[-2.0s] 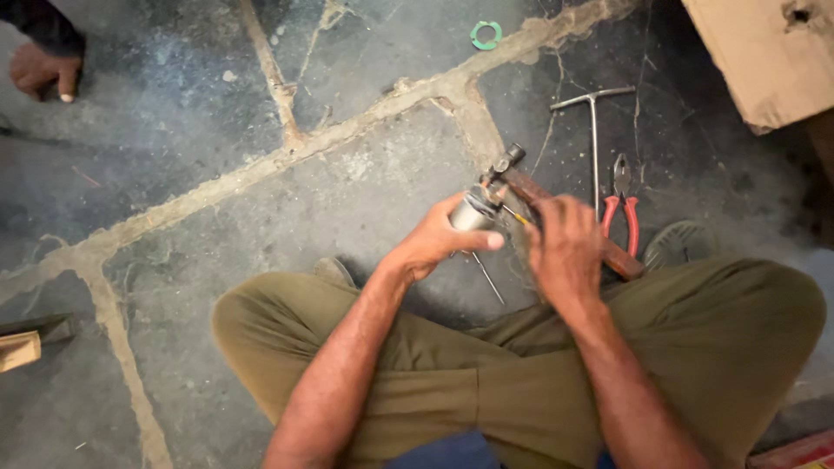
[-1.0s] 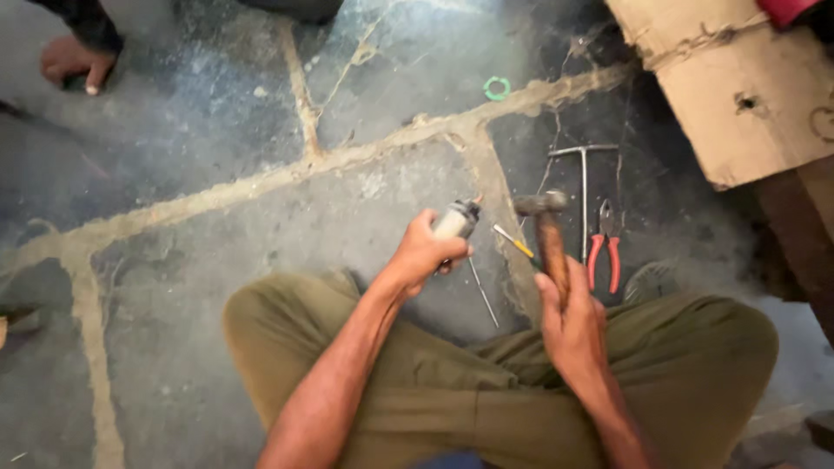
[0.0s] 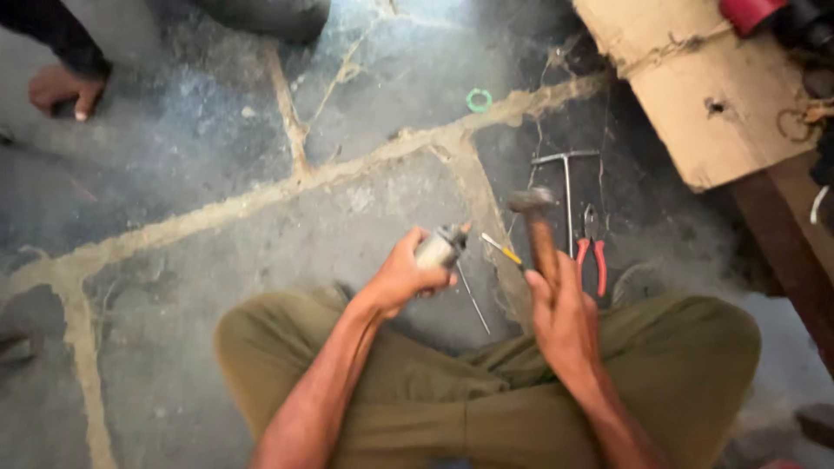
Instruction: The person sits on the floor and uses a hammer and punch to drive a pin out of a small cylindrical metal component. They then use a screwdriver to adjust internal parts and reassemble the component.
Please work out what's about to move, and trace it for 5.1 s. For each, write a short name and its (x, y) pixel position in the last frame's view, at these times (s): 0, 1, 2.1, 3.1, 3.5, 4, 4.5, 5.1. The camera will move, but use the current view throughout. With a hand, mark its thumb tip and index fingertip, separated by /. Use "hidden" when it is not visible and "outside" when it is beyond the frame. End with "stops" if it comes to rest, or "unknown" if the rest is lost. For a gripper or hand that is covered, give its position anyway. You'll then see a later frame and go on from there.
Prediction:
ball-peen hammer with wooden handle: (542, 248) (537, 240) (537, 240) (530, 238) (554, 244) (573, 283) (584, 296) (707, 318)
silver metal cylinder body: (435, 253) (435, 242) (465, 261) hidden hidden hidden hidden hidden
round black end cap with terminals: (452, 238) (454, 237) (486, 262) stops
thin metal punch rod: (473, 301) (473, 301) (504, 254) (491, 251) stops
left hand: (453, 277)/(444, 246) (444, 262)/(430, 225) (475, 278)/(470, 247) (483, 257)/(492, 249) (490, 258)/(492, 248) (488, 258)/(485, 255) stops
right hand: (536, 272)/(557, 248) (472, 311)/(494, 302) (513, 256)/(524, 249) (512, 259)/(530, 218) (543, 246)/(556, 218) (564, 309)/(588, 253) (575, 328)/(600, 275) (615, 327)/(655, 281)

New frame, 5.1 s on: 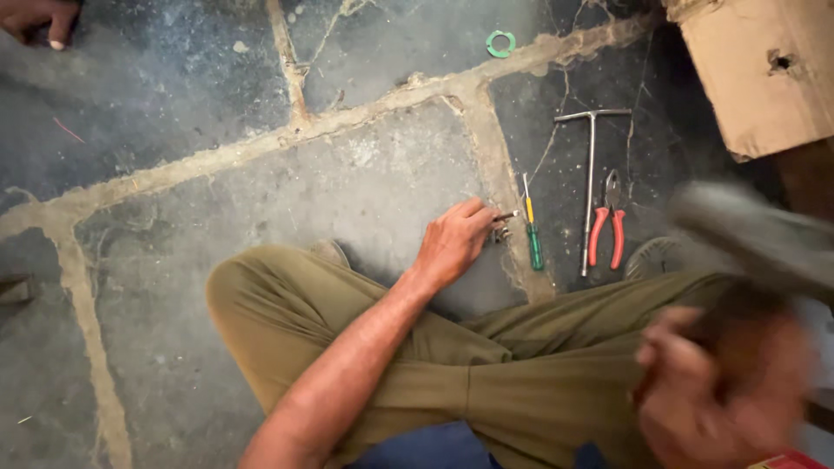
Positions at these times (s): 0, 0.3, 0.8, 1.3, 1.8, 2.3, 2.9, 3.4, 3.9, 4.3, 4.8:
ball-peen hammer with wooden handle: (736, 306) (554, 265) (561, 263) (559, 264) (568, 257) (590, 246) (597, 197) (533, 199) (540, 193) (560, 193) (551, 213)
silver metal cylinder body: hidden hidden hidden hidden hidden hidden (480, 226) (458, 216) (457, 211) (447, 199) (446, 200)
round black end cap with terminals: (499, 229) (495, 228) (499, 229) (495, 224) (495, 223) (495, 223) (491, 217) (474, 204) (475, 193) (458, 184) (458, 188)
thin metal punch rod: (504, 216) (499, 214) (500, 218) (495, 215) (495, 213) (493, 215) (460, 191) (436, 174) (431, 164) (417, 164) (413, 166)
left hand: (492, 227)/(495, 218) (489, 227)/(496, 217) (490, 225)/(497, 216) (483, 227)/(496, 214) (489, 229)/(496, 217) (488, 226)/(494, 216) (491, 248)/(475, 196) (471, 238)/(462, 227) (476, 235)/(474, 214) (470, 220)/(443, 195) (458, 219)/(435, 199)
right hand: (631, 308)/(682, 261) (554, 302)/(571, 251) (559, 288)/(582, 234) (564, 291)/(586, 246) (560, 286)/(583, 235) (573, 275)/(602, 222) (579, 216)/(615, 164) (528, 210)/(545, 183) (533, 205)/(549, 187) (547, 214)/(577, 177) (536, 237)/(567, 194)

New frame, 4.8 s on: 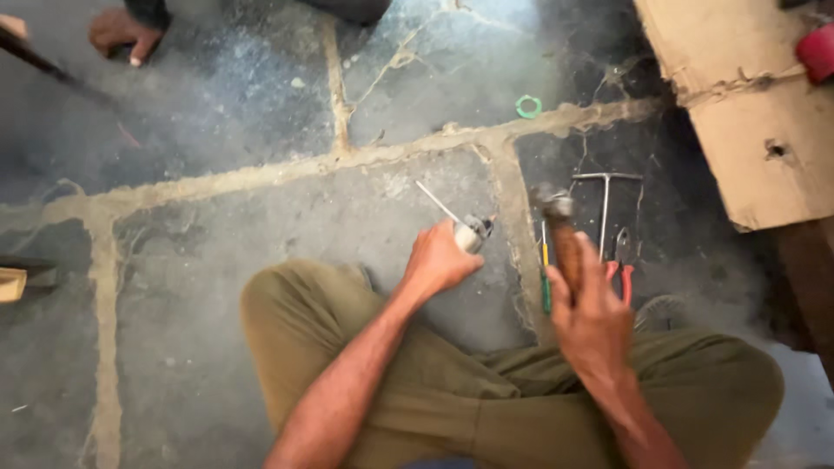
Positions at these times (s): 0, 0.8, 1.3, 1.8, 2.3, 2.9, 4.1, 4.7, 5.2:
ball-peen hammer with wooden handle: (568, 258) (584, 287) (668, 396) (546, 246) (549, 254) (555, 257) (725, 411) (640, 375) (619, 239)
silver metal cylinder body: (467, 238) (468, 233) (457, 229) (458, 232) (469, 249) (448, 237) (458, 238) stops
round black end cap with terminals: (478, 228) (481, 220) (470, 215) (475, 218) (488, 243) (464, 230) (473, 226) (476, 226) (456, 205)
thin metal punch rod: (439, 203) (439, 192) (433, 189) (431, 183) (428, 193) (424, 204) (438, 207) (442, 210) (224, 113)
left hand: (476, 256)/(456, 236) (475, 255)/(454, 231) (468, 250)/(451, 226) (467, 245)/(450, 214) (469, 262)/(464, 239) (461, 255)/(447, 232) (468, 261)/(448, 242) (470, 261)/(455, 241) (474, 265)/(458, 221)
right hand: (552, 279)/(584, 242) (528, 292)/(559, 252) (557, 303)/(588, 261) (536, 259)/(554, 226) (533, 256)/(549, 238) (547, 280)/(570, 256) (613, 350)/(613, 333) (541, 323)/(562, 292) (593, 263)/(628, 240)

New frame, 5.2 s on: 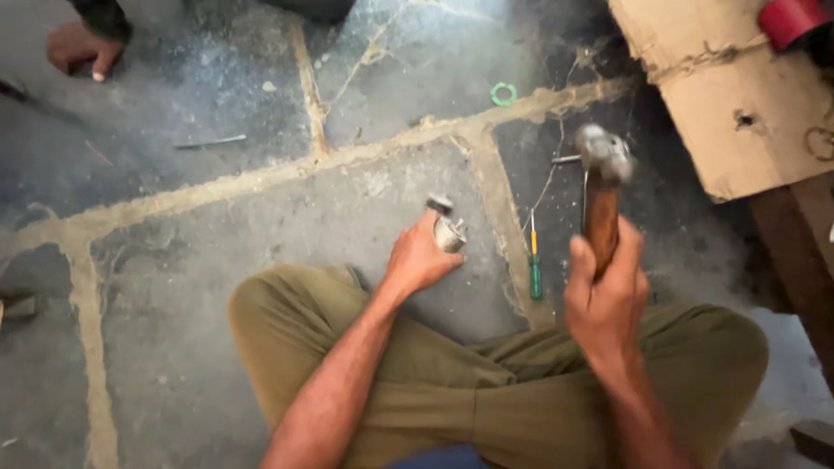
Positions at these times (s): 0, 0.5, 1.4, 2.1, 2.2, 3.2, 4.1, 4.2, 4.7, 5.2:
ball-peen hammer with wooden handle: (601, 219) (553, 226) (545, 226) stops
silver metal cylinder body: (447, 234) (461, 227) (471, 236) (468, 241) (468, 241) (470, 245) (471, 239) (471, 240) (470, 243) (470, 257)
copper contact plate with spring: hidden (463, 228) (564, 223) (593, 218) (597, 219) (599, 218) (598, 216) (604, 214) (632, 212) (644, 220)
left hand: (462, 257)/(443, 214) (489, 248)/(467, 207) (490, 262)/(476, 225) (478, 266)/(471, 226) (478, 266)/(469, 227) (478, 273)/(479, 236) (480, 266)/(481, 230) (479, 267)/(480, 231) (482, 271)/(475, 233) (483, 283)/(464, 246)
right hand: (577, 245)/(609, 219) (540, 233)/(558, 216) (575, 227)/(573, 213) (594, 230)/(608, 209) (595, 232)/(612, 209) (619, 222)/(607, 208) (603, 227)/(603, 199) (609, 226)/(604, 196) (638, 224)/(612, 200) (662, 231)/(622, 217)

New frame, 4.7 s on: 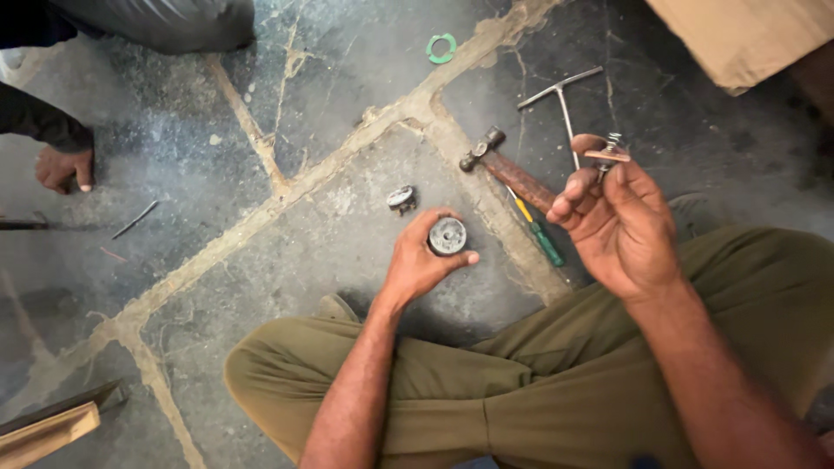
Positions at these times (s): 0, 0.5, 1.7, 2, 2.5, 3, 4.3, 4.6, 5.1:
silver metal cylinder body: (447, 237) (456, 248) (457, 247) (459, 254) stops
round black end cap with terminals: (401, 199) (401, 199) (401, 199) (401, 199) (416, 212) (420, 203) (479, 227) (477, 234) (477, 239)
copper contact plate with spring: (609, 155) (627, 159) (582, 204) (582, 195) (575, 181) (563, 180) (487, 226) (483, 234) (486, 238)
left hand: (474, 258)/(456, 220) (481, 269)/(454, 232) (481, 267)/(453, 228) (462, 223)/(429, 206) (425, 219)/(411, 208) (447, 215)/(397, 187) (492, 250)/(479, 203) (483, 258)/(482, 211) (483, 263)/(483, 218)
right hand: (619, 168)/(581, 147) (655, 168)/(600, 164) (566, 218)/(582, 178) (567, 208)/(585, 165) (561, 195)/(576, 155) (551, 194)/(562, 156) (501, 229)/(498, 214) (498, 239)/(493, 227) (498, 243)/(492, 233)

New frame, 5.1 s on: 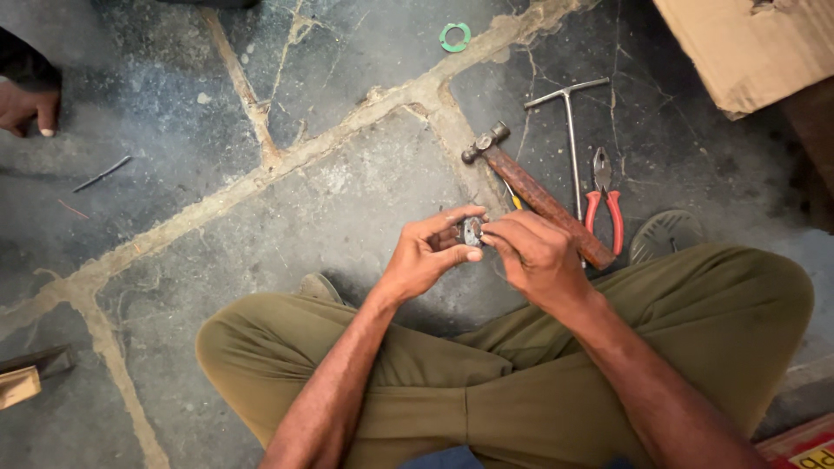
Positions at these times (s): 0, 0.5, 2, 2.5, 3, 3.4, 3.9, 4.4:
round black end cap with terminals: (472, 232) (472, 225) (408, 187) (441, 204) (443, 204) (442, 208) (466, 218) (482, 218)
copper contact plate with spring: (483, 231) (480, 226) (525, 181) (527, 194) (480, 246) hidden hidden hidden
left hand: (476, 256)/(480, 212) (477, 251)/(479, 204) (435, 196)/(410, 170) (458, 221)/(441, 184) (464, 220)/(441, 193) (464, 221)/(441, 195) (470, 239)/(453, 200) (485, 241)/(469, 197)
right hand: (494, 237)/(490, 226) (495, 235)/(490, 225) (542, 186)/(538, 184) (543, 194)/(531, 179) (478, 247)/(474, 239) (704, 134)/(676, 125) (476, 244)/(478, 194) (510, 217)/(482, 206)

